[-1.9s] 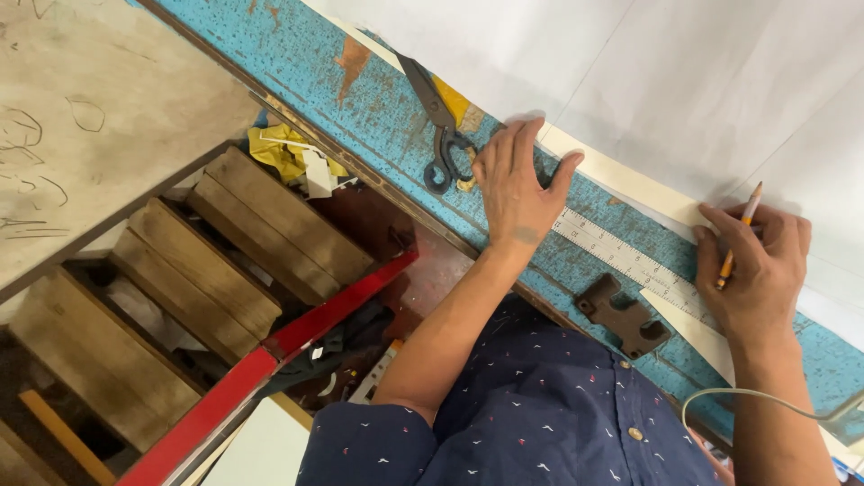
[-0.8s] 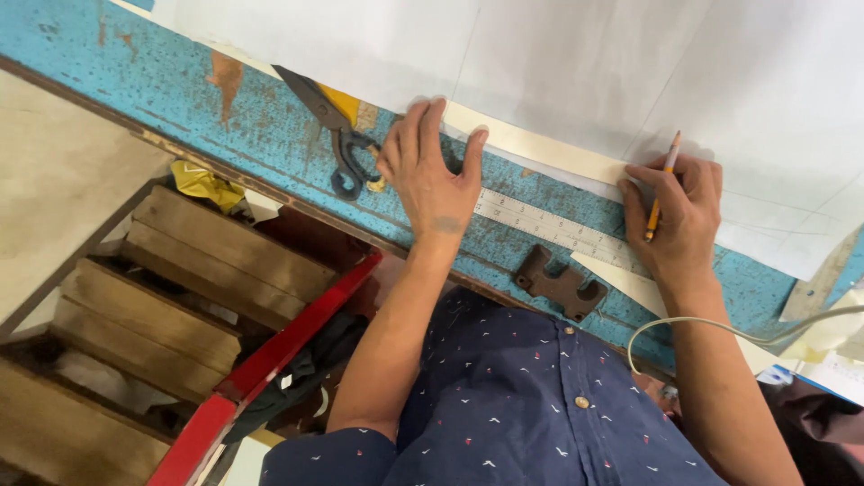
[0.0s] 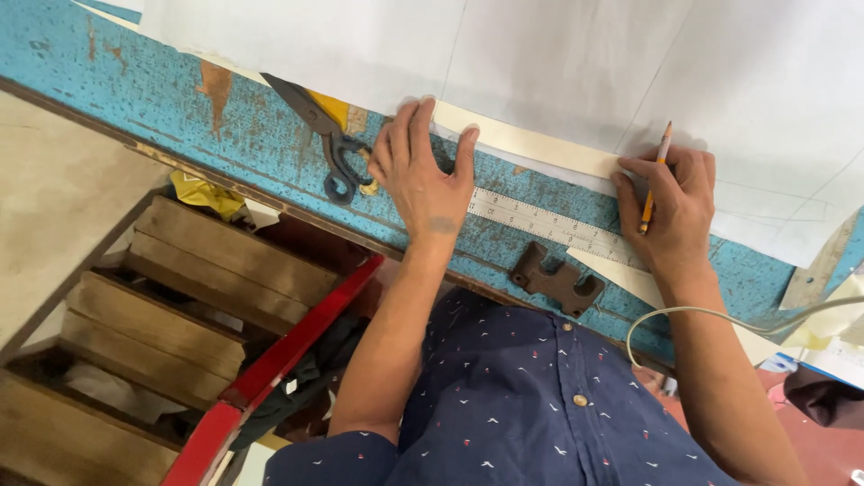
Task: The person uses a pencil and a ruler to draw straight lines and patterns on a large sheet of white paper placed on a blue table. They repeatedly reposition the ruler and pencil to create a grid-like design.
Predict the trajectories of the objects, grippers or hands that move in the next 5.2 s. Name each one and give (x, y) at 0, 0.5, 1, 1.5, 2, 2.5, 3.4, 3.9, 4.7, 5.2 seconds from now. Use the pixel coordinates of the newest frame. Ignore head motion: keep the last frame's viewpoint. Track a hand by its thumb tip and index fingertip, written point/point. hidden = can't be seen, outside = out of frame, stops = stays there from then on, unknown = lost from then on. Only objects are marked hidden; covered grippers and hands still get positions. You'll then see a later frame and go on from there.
yellow pencil: (656, 180) (658, 181) (658, 183) (661, 182) (663, 182) (660, 183) (651, 179) (482, 101) (624, 166) (616, 147)
narrow curved cream template strip: (533, 144) (534, 148) (536, 149) (536, 150) (540, 149) (538, 148) (539, 151) (492, 140) (527, 147) (533, 146)
left hand: (477, 134)/(434, 101) (473, 136)/(432, 107) (475, 139)/(434, 110) (478, 138)/(438, 110) (480, 136)/(440, 108) (480, 135)/(438, 109) (512, 148)/(436, 110) (502, 159)/(435, 107) (510, 146)/(437, 109) (515, 143)/(437, 108)
right hand: (625, 173)/(627, 165) (623, 175)/(626, 166) (625, 176)/(627, 167) (629, 176)/(629, 168) (631, 174)/(631, 167) (627, 176)/(628, 170) (615, 177)/(617, 153) (455, 105)/(447, 97) (591, 164)/(580, 152) (583, 146)/(578, 134)

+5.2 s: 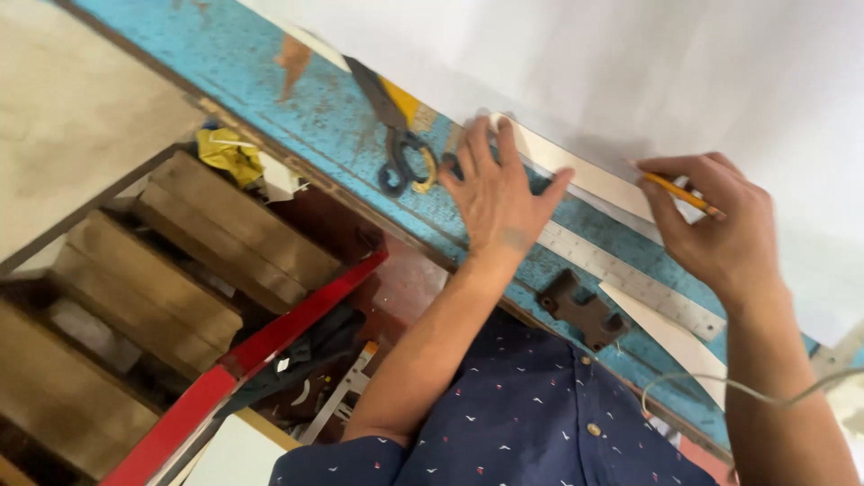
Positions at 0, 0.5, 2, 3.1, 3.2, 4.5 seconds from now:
yellow pencil: (676, 190) (516, 80) (611, 203) (491, 167) (489, 165) (662, 292)
narrow curved cream template strip: (587, 174) (546, 165) (582, 168) (581, 161) (580, 160) (562, 194)
left hand: (570, 168)/(501, 120) (564, 162)/(496, 116) (503, 138)/(545, 130) (524, 149)/(561, 178) (522, 151)/(562, 178) (489, 177)/(520, 197)
right hand: (643, 183)/(640, 171) (496, 93)/(501, 108) (605, 190)/(603, 175) (485, 153)/(484, 144) (484, 151)/(483, 141) (637, 304)/(667, 276)

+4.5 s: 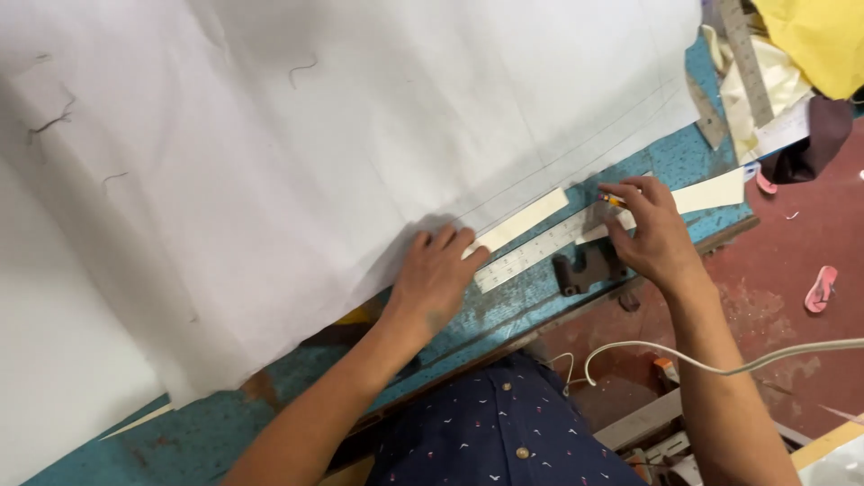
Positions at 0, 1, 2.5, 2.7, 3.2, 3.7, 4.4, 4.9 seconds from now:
yellow pencil: (612, 200) (697, 210) (644, 26) (663, 40) stops
narrow curved cream template strip: (502, 234) (525, 260) (499, 264) stops
wide flared cream collar template: (691, 198) (683, 212) (599, 94) (586, 89) (586, 94) (586, 98) (583, 94) (571, 98)
left hand: (453, 275)/(482, 261) (583, 236)/(577, 217) (526, 121)/(508, 128) (511, 132)/(499, 146) (516, 140)/(474, 142) (513, 146)/(474, 143) (510, 139)/(471, 140) (603, 149)/(574, 106)
right hand: (611, 220)/(601, 190) (686, 232)/(692, 199) (630, 56)/(638, 37) (632, 66)/(645, 41) (629, 64)/(644, 35) (632, 69)/(643, 36) (626, 63)/(643, 35) (623, 65)/(641, 37)

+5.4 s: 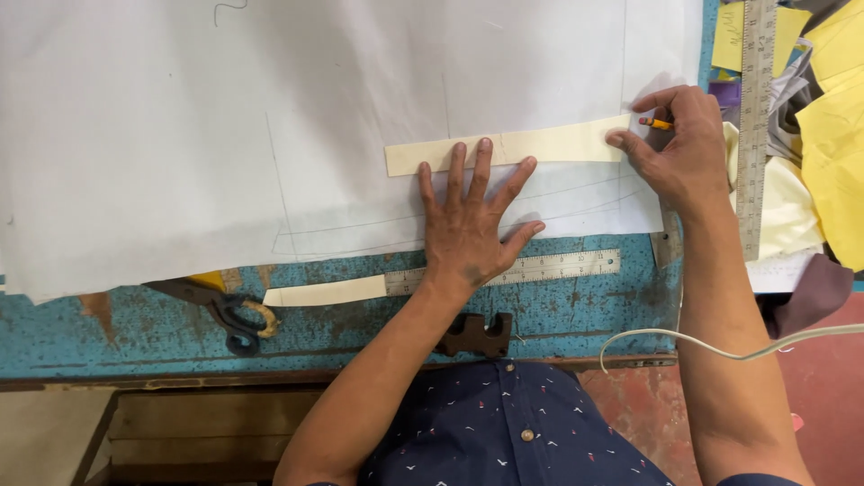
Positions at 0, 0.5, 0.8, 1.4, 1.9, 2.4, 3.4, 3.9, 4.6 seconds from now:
yellow pencil: (660, 124) (658, 121) (592, 107) (487, 127) (615, 129) (610, 139) (710, 113) (665, 145) (592, 210)
left hand: (543, 223)/(530, 159) (541, 220)/(529, 157) (540, 220)/(530, 160) (536, 221)/(525, 168) (537, 216)/(532, 159) (572, 203)/(554, 149) (565, 201)/(567, 148) (563, 202)/(570, 146) (573, 160)/(570, 152)
right hand: (609, 135)/(639, 111) (628, 126)/(646, 110) (580, 89)/(562, 103) (464, 126)/(463, 127) (589, 124)/(585, 123) (601, 135)/(586, 123) (690, 105)/(681, 111) (656, 139)/(649, 123) (575, 203)/(568, 195)

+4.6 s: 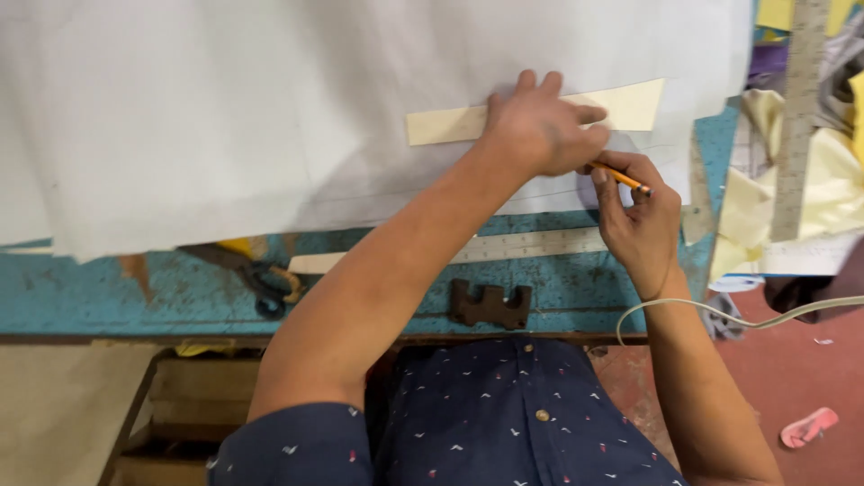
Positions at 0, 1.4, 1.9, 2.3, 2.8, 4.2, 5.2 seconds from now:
yellow pencil: (617, 175) (699, 145) (691, 118) (682, 106) (702, 150) (703, 178) (538, 85)
wide flared cream collar template: (537, 116) (534, 114) (534, 116) (529, 116) (526, 121) (531, 141) (413, 127)
left hand: (599, 122)/(596, 117) (594, 113)/(607, 103) (564, 157)/(602, 112) (605, 122)/(591, 127) (595, 112)/(642, 112) (597, 118)/(598, 83) (321, 131)/(292, 142)
right hand: (599, 167)/(592, 160) (684, 132)/(672, 131) (677, 119)/(685, 90) (651, 118)/(678, 83) (677, 133)/(677, 123) (687, 151)/(675, 138) (511, 114)/(507, 101)

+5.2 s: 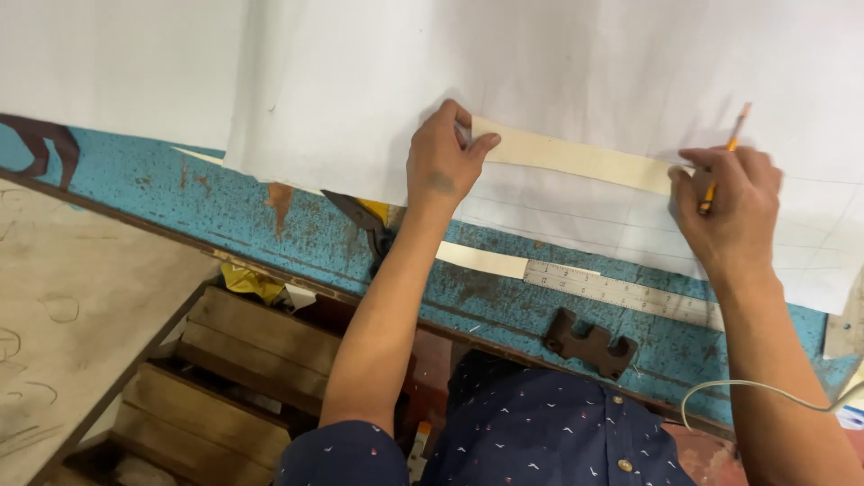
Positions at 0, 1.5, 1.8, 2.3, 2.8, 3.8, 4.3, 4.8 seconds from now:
yellow pencil: (726, 157) (744, 154) (740, 155) (745, 156) (747, 158) (749, 150) (536, 109) (474, 129)
left hand: (495, 135)/(466, 137) (484, 141)/(466, 123) (566, 193)/(599, 163) (595, 225)/(606, 172) (595, 226)/(605, 173) (599, 229)/(606, 171) (598, 230)/(599, 177) (588, 228)/(591, 185)
right hand: (683, 175)/(686, 162) (677, 168)/(701, 155) (675, 173)/(700, 156) (677, 172)/(701, 156) (675, 172)/(705, 153) (679, 172)/(711, 145) (518, 120)/(507, 131) (461, 140)/(469, 151)

